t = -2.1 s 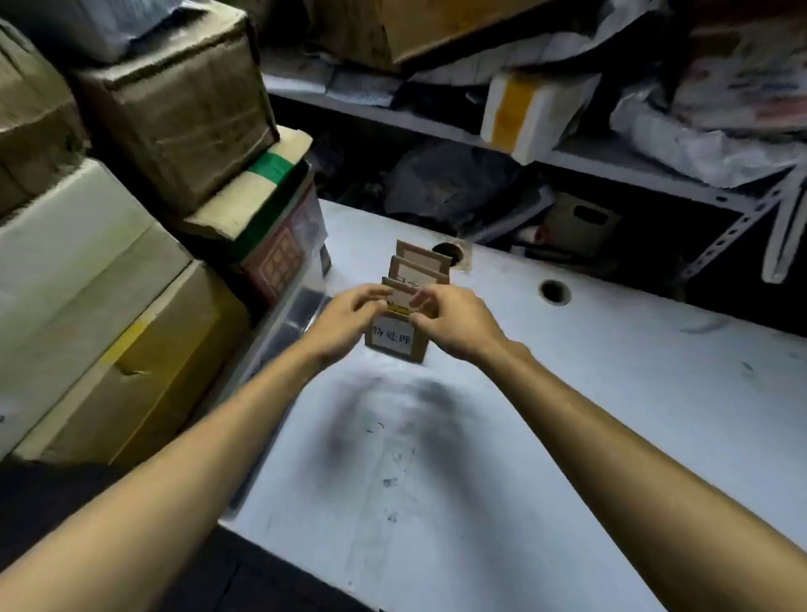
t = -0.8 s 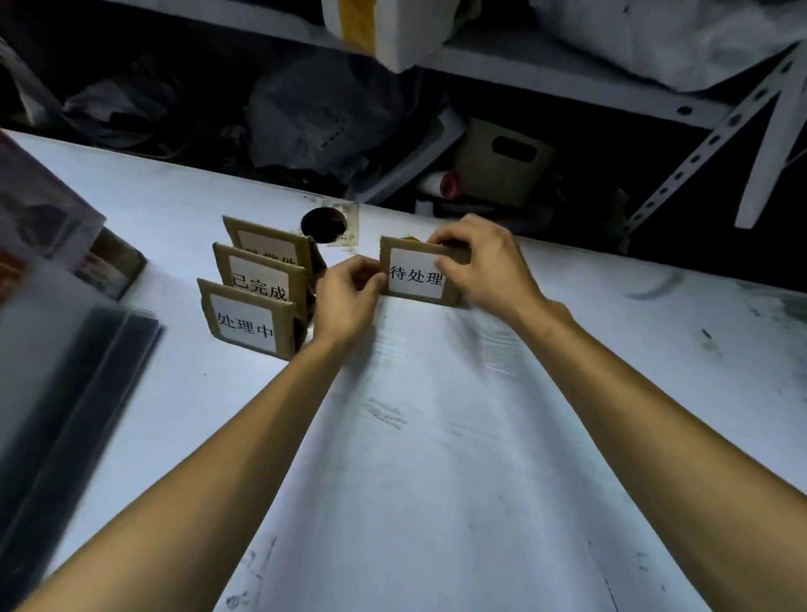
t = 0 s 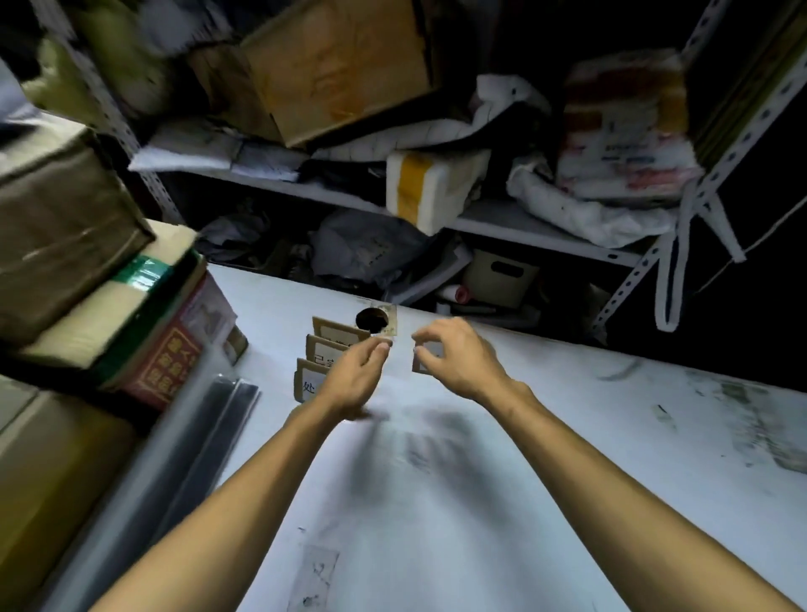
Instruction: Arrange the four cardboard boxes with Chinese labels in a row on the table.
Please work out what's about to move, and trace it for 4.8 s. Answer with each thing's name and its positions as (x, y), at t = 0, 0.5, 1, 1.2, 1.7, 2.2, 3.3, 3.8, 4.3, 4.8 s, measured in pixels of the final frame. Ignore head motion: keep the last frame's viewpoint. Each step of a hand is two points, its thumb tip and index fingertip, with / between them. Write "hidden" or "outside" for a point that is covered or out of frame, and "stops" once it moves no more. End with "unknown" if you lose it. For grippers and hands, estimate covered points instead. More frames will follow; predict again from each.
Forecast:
cardboard sign labeled 处理中: (313, 382) (314, 391) (355, 407) (417, 392) (548, 371) stops
cardboard sign labeled 已完成: (325, 353) (325, 353) (325, 353) (325, 353) (325, 353) (325, 353) (325, 353) (331, 360) (339, 373) (433, 369)
left hand: (384, 343)/(395, 344) (294, 403)/(281, 364) (322, 415)/(334, 387) (384, 389)/(391, 374) (521, 362)/(522, 347) (513, 369)/(504, 334) (350, 349)/(366, 351) (293, 369)/(282, 341) (303, 378)/(312, 355) (392, 354)/(404, 335)
right hand: (418, 345)/(413, 337) (325, 391)/(332, 371) (381, 398)/(372, 392) (445, 384)/(435, 377) (572, 362)/(565, 350) (560, 372)/(556, 356) (390, 346)/(394, 347) (348, 361)/(349, 341) (361, 365)/(354, 356) (469, 368)/(457, 361)

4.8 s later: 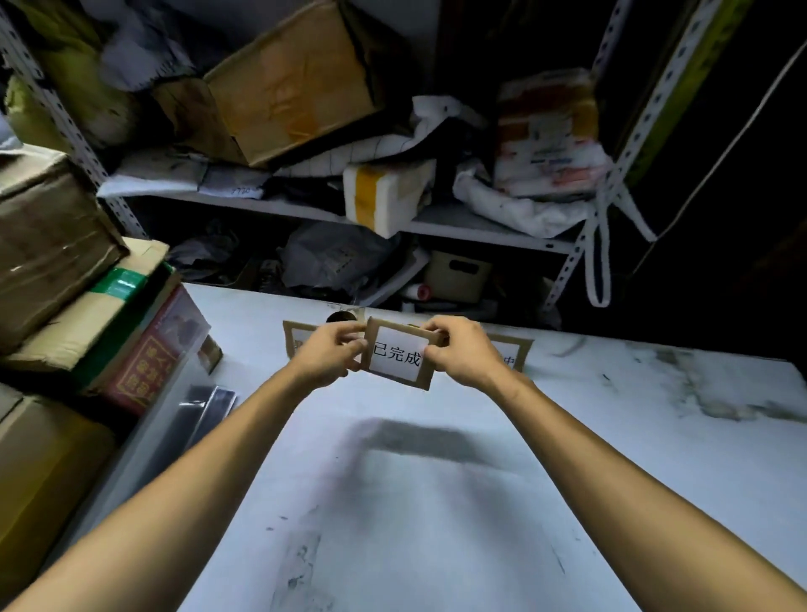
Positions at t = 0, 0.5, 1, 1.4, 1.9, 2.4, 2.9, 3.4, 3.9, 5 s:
cardboard sign labeled 已完成: (400, 352) (572, 346) (610, 371) (608, 369) (616, 366) stops
cardboard sign labeled 异常件: (300, 338) (300, 338) (300, 338) (300, 338) (300, 338) (300, 338) (300, 338) (300, 338) (317, 344) (483, 332)
left hand: (362, 342)/(373, 326) (546, 343)/(544, 328) (584, 371)/(580, 353) (586, 370)/(582, 353) (590, 368)/(581, 350) (590, 379)/(580, 353) (589, 349)/(588, 338) (429, 322)/(439, 320) (284, 333)/(296, 322) (468, 333)/(467, 315)
right hand: (431, 348)/(419, 342) (598, 338)/(589, 330) (631, 367)/(620, 358) (631, 366)/(619, 355) (641, 361)/(634, 340) (639, 371)/(626, 348) (638, 344)/(625, 328) (459, 307)/(455, 316) (335, 328)/(333, 317) (509, 333)/(506, 320)

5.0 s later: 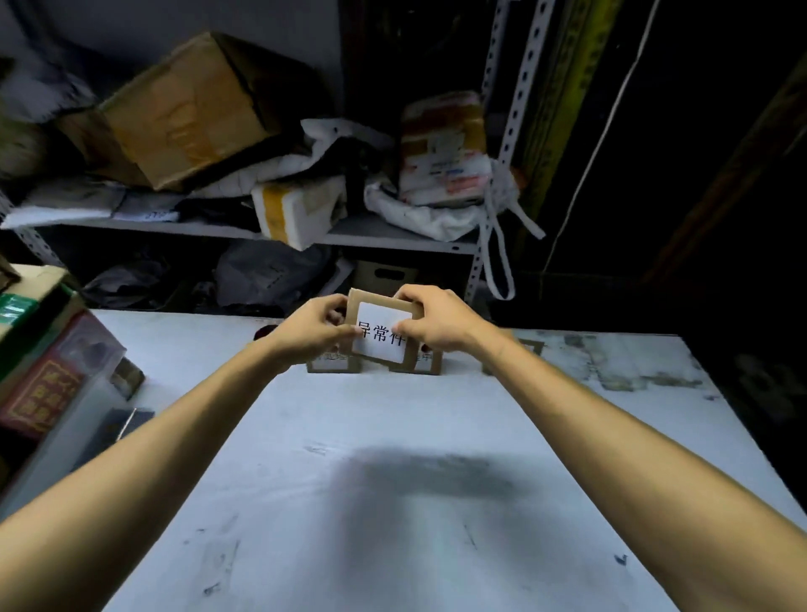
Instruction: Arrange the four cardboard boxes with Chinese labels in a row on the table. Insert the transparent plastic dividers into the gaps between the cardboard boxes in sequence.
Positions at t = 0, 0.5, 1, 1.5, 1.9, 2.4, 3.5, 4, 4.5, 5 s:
cardboard sign labeled 异常件: (382, 329) (591, 345) (642, 353) (608, 365) (617, 367) (630, 361) stops
left hand: (361, 330)/(362, 314) (576, 343)/(576, 319) (626, 349)/(619, 334) (603, 362)/(597, 348) (605, 372)/(586, 336) (615, 363)/(601, 342) (497, 376)/(492, 353) (494, 377)/(492, 360) (497, 355)/(494, 347) (446, 362)/(443, 362)
right hand: (394, 327)/(392, 315) (628, 343)/(625, 328) (664, 347)/(661, 338) (626, 363)/(617, 349) (634, 362)/(622, 342) (646, 339)/(635, 330) (531, 345)/(520, 339) (526, 351)/(516, 345) (525, 329)/(515, 319) (442, 355)/(431, 356)

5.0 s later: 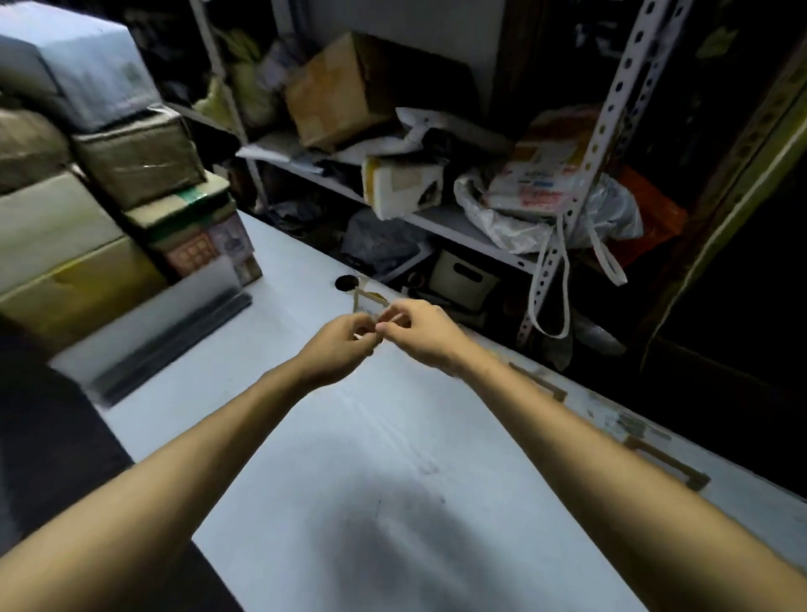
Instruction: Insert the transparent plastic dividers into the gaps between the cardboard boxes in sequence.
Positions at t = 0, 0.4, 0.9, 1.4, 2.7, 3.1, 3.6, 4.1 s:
clear plastic divider with black strip: (164, 338) (164, 338) (164, 338) (164, 338) (164, 338) (157, 343) (161, 341) (149, 332)
left hand: (379, 330)/(385, 333) (141, 343)/(159, 344) outside/(16, 296) outside (9, 329)/(26, 333) (58, 355)/(59, 367) (59, 355)/(59, 369) (45, 345)/(34, 357)
right hand: (379, 323)/(379, 324) (146, 340)/(155, 344) outside/(23, 290) outside/(37, 129) (105, 279)/(123, 290) (137, 310)/(161, 284) (131, 315)/(146, 311) (145, 304)/(149, 304)

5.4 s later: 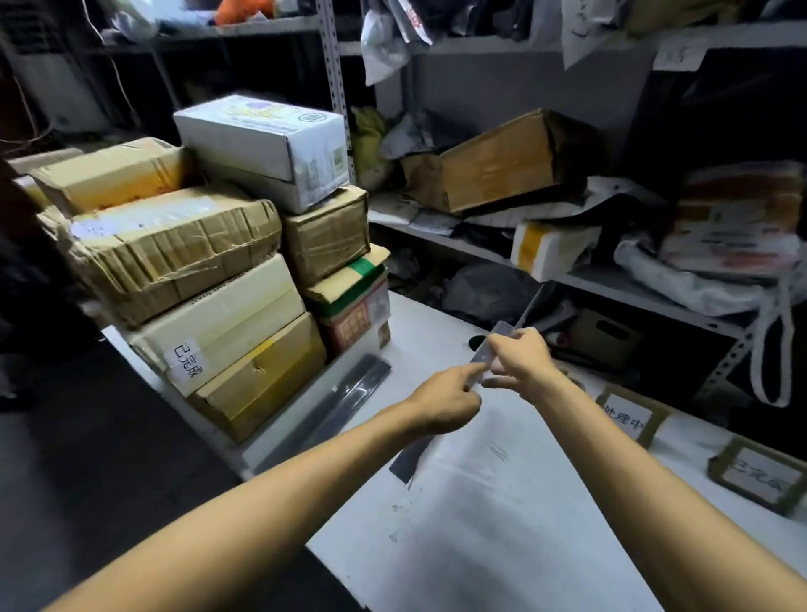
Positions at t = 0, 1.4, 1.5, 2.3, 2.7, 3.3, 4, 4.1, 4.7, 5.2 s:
clear plastic divider with black strip: (464, 394) (556, 445) (557, 447) (565, 445) (558, 445) stops
left hand: (468, 395)/(490, 369) (581, 438)/(589, 420) (582, 442)/(590, 423) (582, 405)/(580, 400) (540, 360)/(545, 354) (517, 358)/(517, 362) (509, 369)/(504, 360) (512, 368)/(505, 357) (444, 329)/(459, 326) (288, 390)/(299, 380)
right hand: (490, 347)/(495, 339) (585, 410)/(592, 396) (586, 412)/(594, 400) (605, 381)/(615, 382) (579, 334)/(577, 332) (540, 356)/(547, 352) (540, 364)/(543, 358) (539, 357)/(542, 354) (443, 308)/(444, 314) (305, 369)/(311, 364)

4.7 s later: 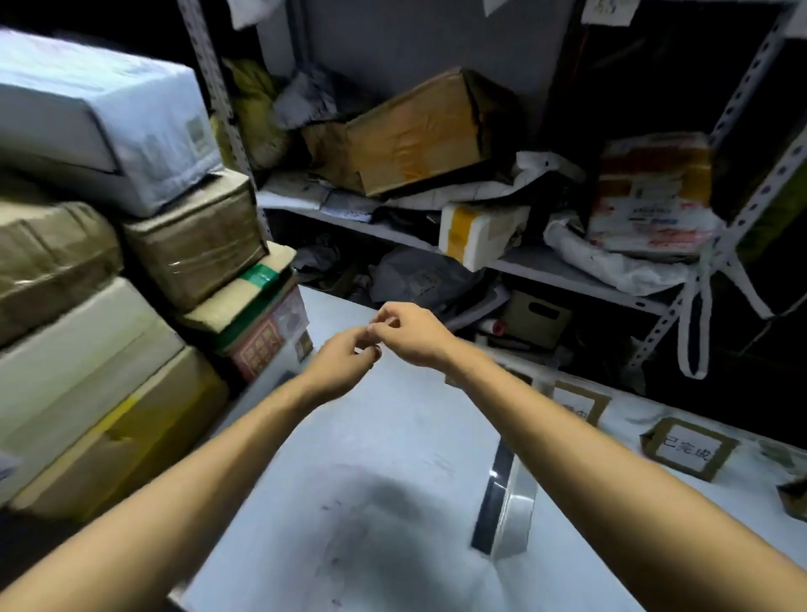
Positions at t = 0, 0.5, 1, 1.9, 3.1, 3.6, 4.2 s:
clear plastic divider with black strip: (231, 452) (231, 452) (264, 450) (298, 426) (378, 374) (428, 425) (464, 513)
left hand: (371, 350)/(389, 342) (163, 472)/(179, 450) (186, 484)/(192, 441) (233, 455)/(234, 418) (323, 397)/(330, 396) (457, 478)/(446, 456) (452, 577)/(450, 550)
right hand: (368, 327)/(370, 332) (185, 440)/(196, 427) (199, 435)/(228, 434) (273, 414)/(276, 418) (393, 349)/(433, 340) (461, 429)/(463, 401) (495, 522)/(506, 492)

